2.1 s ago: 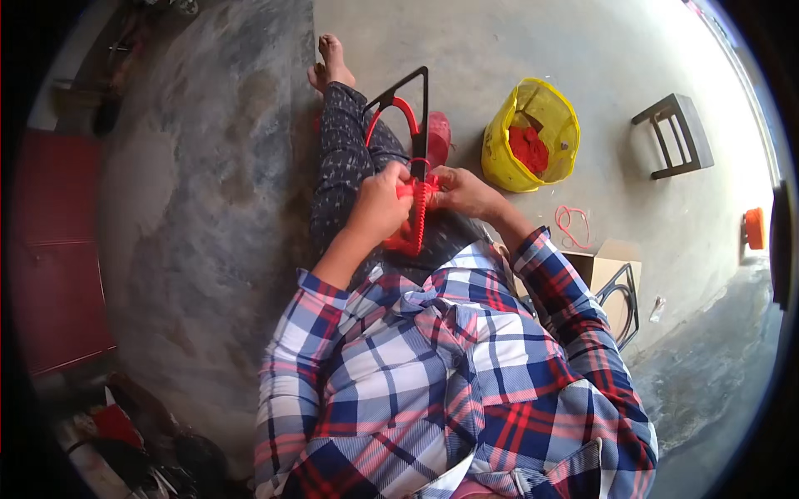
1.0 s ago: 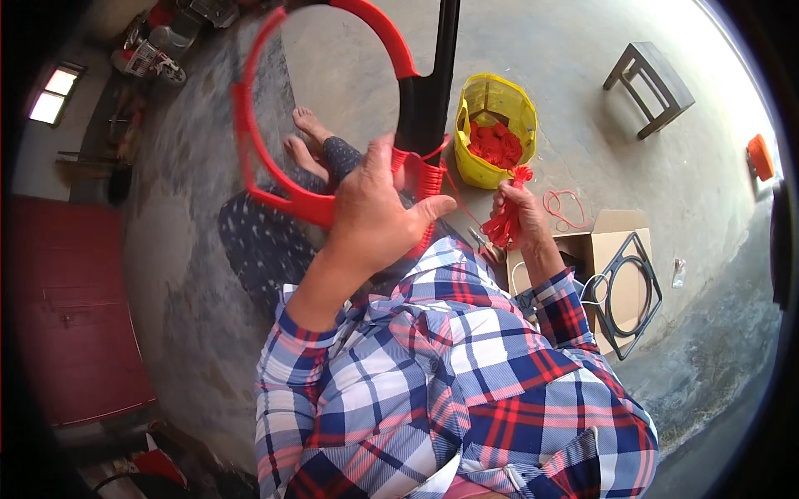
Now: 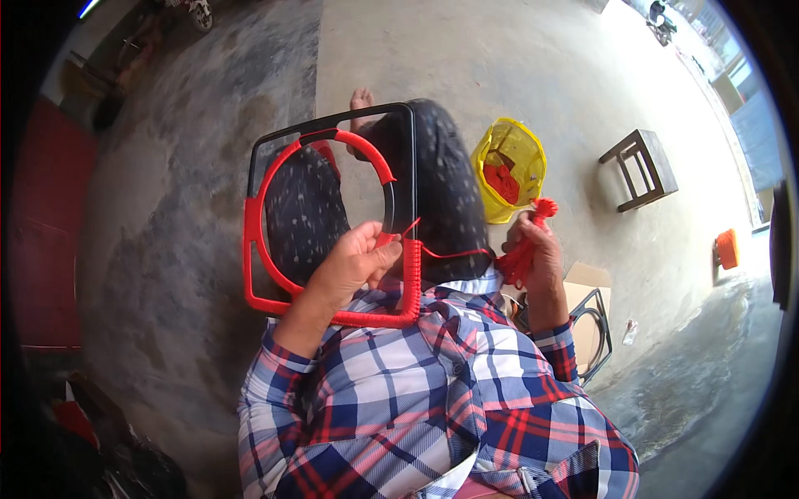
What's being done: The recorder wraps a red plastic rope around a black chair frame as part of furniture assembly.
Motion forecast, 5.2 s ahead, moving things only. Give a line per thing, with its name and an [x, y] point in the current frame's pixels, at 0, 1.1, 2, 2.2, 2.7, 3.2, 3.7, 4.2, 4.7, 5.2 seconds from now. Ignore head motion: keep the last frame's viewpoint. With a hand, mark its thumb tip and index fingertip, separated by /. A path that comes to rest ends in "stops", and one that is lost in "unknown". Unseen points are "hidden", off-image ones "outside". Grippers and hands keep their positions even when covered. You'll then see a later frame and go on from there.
black chair frame partly wrapped in red: [332, 215] [360, 225] [355, 229] [354, 228] [359, 245] stops
bundle of red plastic rope: [524, 247] [475, 262] [455, 240] [451, 251] [462, 276] [545, 280] [478, 285] [570, 267] [430, 299] [443, 258]
left hand: [402, 245]/[397, 241] [420, 236]/[420, 239] [428, 240]/[425, 241] [414, 243]/[411, 243] [424, 269]/[421, 273] [431, 263]/[425, 273] [433, 262]/[429, 269] [421, 267]/[425, 257] [421, 301]/[420, 288] [401, 283]/[406, 270]
right hand: [526, 220]/[524, 221] [458, 240]/[447, 249] [444, 225]/[434, 239] [429, 246]/[422, 263] [452, 263]/[443, 276] [540, 258]/[540, 268] [467, 281]/[460, 285] [576, 239]/[563, 225] [442, 306]/[431, 278] [449, 263]/[448, 249]

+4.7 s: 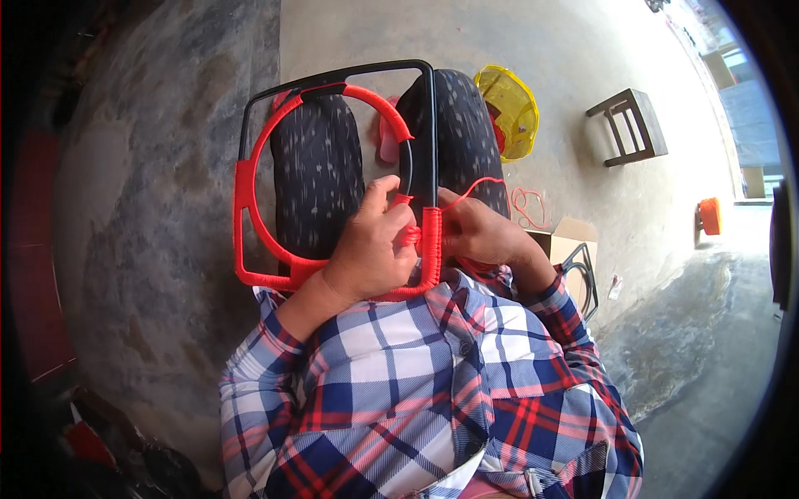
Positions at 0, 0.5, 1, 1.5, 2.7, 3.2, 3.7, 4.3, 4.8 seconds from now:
bundle of red plastic rope: [418, 237] [433, 191] [547, 204] [571, 204] [413, 147] [377, 191] [552, 173] [494, 186] [488, 211]
left hand: [408, 239]/[406, 225] [386, 221]/[391, 205] [393, 196]/[400, 180] [413, 208]/[414, 199] [370, 169]/[393, 172] [395, 220]/[397, 197] [402, 199]/[403, 188] [408, 190]/[400, 203] [387, 213]/[384, 192]
right hand: [432, 245]/[418, 213] [440, 197]/[438, 181] [559, 198]/[543, 192] [576, 176]/[572, 178] [427, 195]/[402, 170] [416, 233]/[405, 228] [600, 154]/[583, 137] [467, 186]/[474, 168] [494, 216]/[476, 185]

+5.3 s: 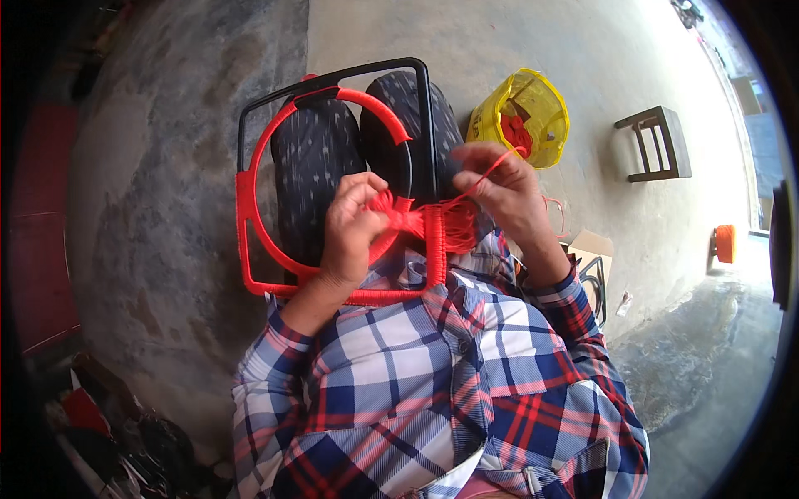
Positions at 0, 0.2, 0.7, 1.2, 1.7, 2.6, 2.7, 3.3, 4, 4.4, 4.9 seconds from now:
black chair frame partly wrapped in red: [340, 183] [342, 182] [341, 181] [347, 178] [347, 179] [348, 180] [348, 180] [351, 182] [361, 173] [347, 181] [351, 186]
bundle of red plastic rope: [418, 221] [407, 208] [606, 184] [485, 210] [527, 195] [406, 186] [406, 186] [494, 191] [560, 192] [581, 206] [530, 229]
left hand: [382, 216]/[384, 211] [393, 218]/[391, 208] [384, 191]/[391, 177] [428, 194]/[418, 202] [418, 189]/[419, 193] [397, 218]/[404, 186] [406, 219]/[412, 189] [410, 206]/[414, 178] [446, 220]/[435, 201] [438, 224]/[437, 214] [428, 210]/[429, 219]
right hand: [458, 182]/[455, 157] [417, 221]/[411, 197] [615, 151]/[598, 134] [470, 195]/[466, 187] [521, 172]/[521, 174] [456, 220]/[451, 214] [451, 224]/[443, 215] [537, 167]/[529, 158] [626, 155]/[601, 138] [596, 174]/[590, 171] [532, 209]/[527, 196]

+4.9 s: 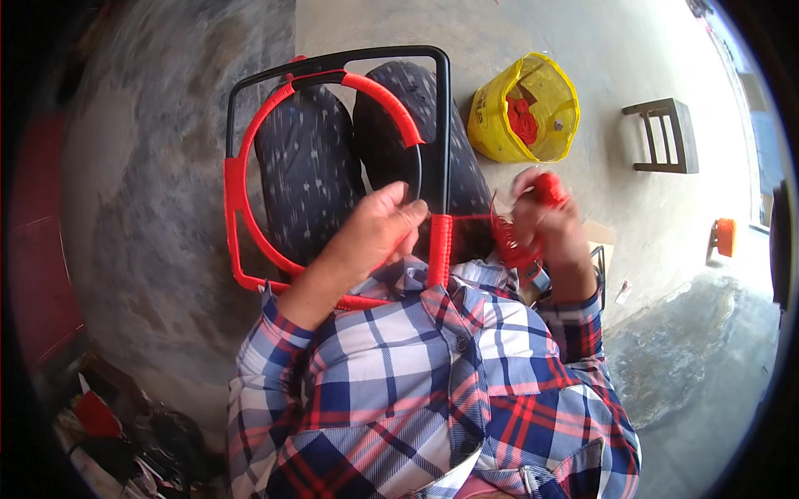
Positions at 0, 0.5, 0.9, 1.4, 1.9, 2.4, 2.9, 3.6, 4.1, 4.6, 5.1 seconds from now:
bundle of red plastic rope: [527, 225] [462, 255] [452, 231] [459, 210] [522, 177] [601, 188] [505, 221] [611, 220] [479, 145] [422, 152] [455, 187]
left hand: [420, 203]/[421, 211] [403, 239]/[417, 216] [400, 236]/[391, 235] [366, 195]/[383, 194] [393, 196]/[404, 185] [419, 203]/[423, 186] [437, 200]/[427, 209] [399, 168]/[420, 201] [397, 177]/[400, 152] [371, 181]/[374, 162] [414, 237]/[417, 220]
right hand: [530, 203]/[525, 188] [473, 270]/[453, 238] [467, 195]/[467, 155] [466, 208]/[460, 185] [553, 145]/[539, 135] [614, 150]/[609, 149] [485, 203]/[494, 212] [630, 200]/[618, 196] [425, 178]/[412, 154] [485, 177]/[483, 176] [443, 247]/[420, 233]

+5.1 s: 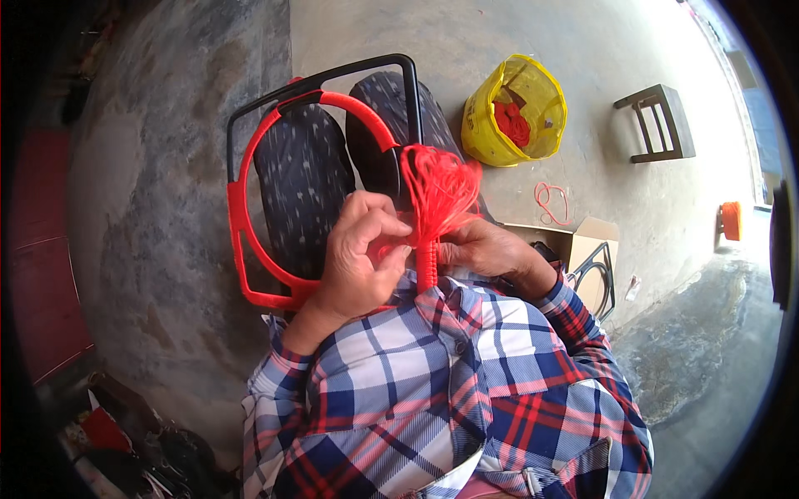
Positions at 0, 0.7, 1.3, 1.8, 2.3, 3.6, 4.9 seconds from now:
bundle of red plastic rope: [437, 193] [506, 183] [481, 216] [561, 180] [463, 246] [478, 205] [407, 148]
left hand: [401, 246]/[401, 229] [380, 236]/[387, 190] [418, 213]/[402, 221] [400, 202]/[400, 205] [382, 196]/[397, 197] [378, 204]/[399, 189] [375, 199]/[376, 177]
right hand: [429, 254]/[407, 242] [550, 177]/[538, 179] [486, 203]/[482, 187] [569, 163]/[559, 145] [436, 220]/[424, 183] [468, 207]/[467, 201] [429, 166]/[438, 128]

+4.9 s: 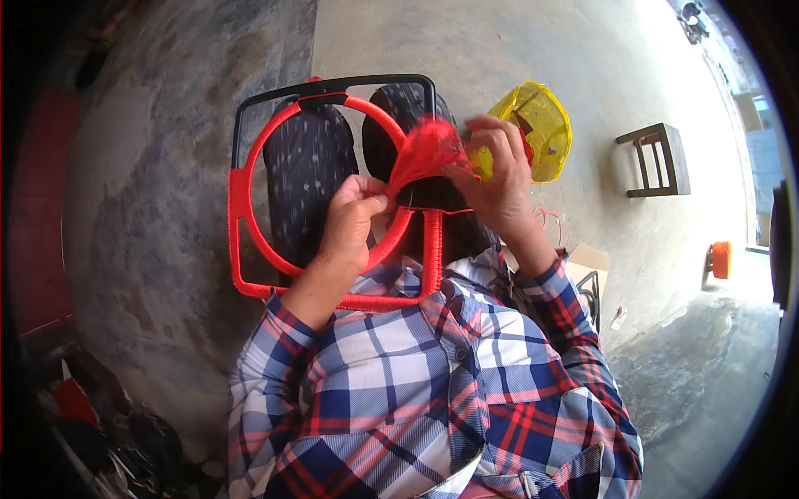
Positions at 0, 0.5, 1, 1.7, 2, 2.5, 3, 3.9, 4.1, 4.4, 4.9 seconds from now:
black chair frame partly wrapped in red: [335, 192] [340, 191] [341, 191] [339, 190] [340, 190] [340, 189] [340, 189] [321, 206] [313, 214] [322, 224] [330, 190]
bundle of red plastic rope: [424, 156] [491, 198] [489, 216] [621, 223] [572, 213] [400, 190] [514, 208] [486, 282] [482, 283] [485, 290] [526, 273]
left hand: [388, 200]/[391, 180] [401, 206]/[412, 187] [409, 212]/[410, 197] [391, 184]/[407, 188] [400, 198]/[412, 191] [383, 186]/[391, 193] [389, 181]/[397, 178] [390, 254]/[397, 259] [392, 253]/[395, 264] [395, 262]/[393, 269] [395, 211]/[394, 218]
right hand: [446, 175]/[460, 139] [540, 220]/[538, 212] [488, 203]/[488, 190] [642, 198]/[639, 197] [462, 253]/[450, 230] [422, 196]/[420, 154] [541, 190]/[527, 193] [462, 275]/[482, 280] [459, 280]/[479, 282] [466, 286]/[483, 289] [538, 228]/[524, 234]

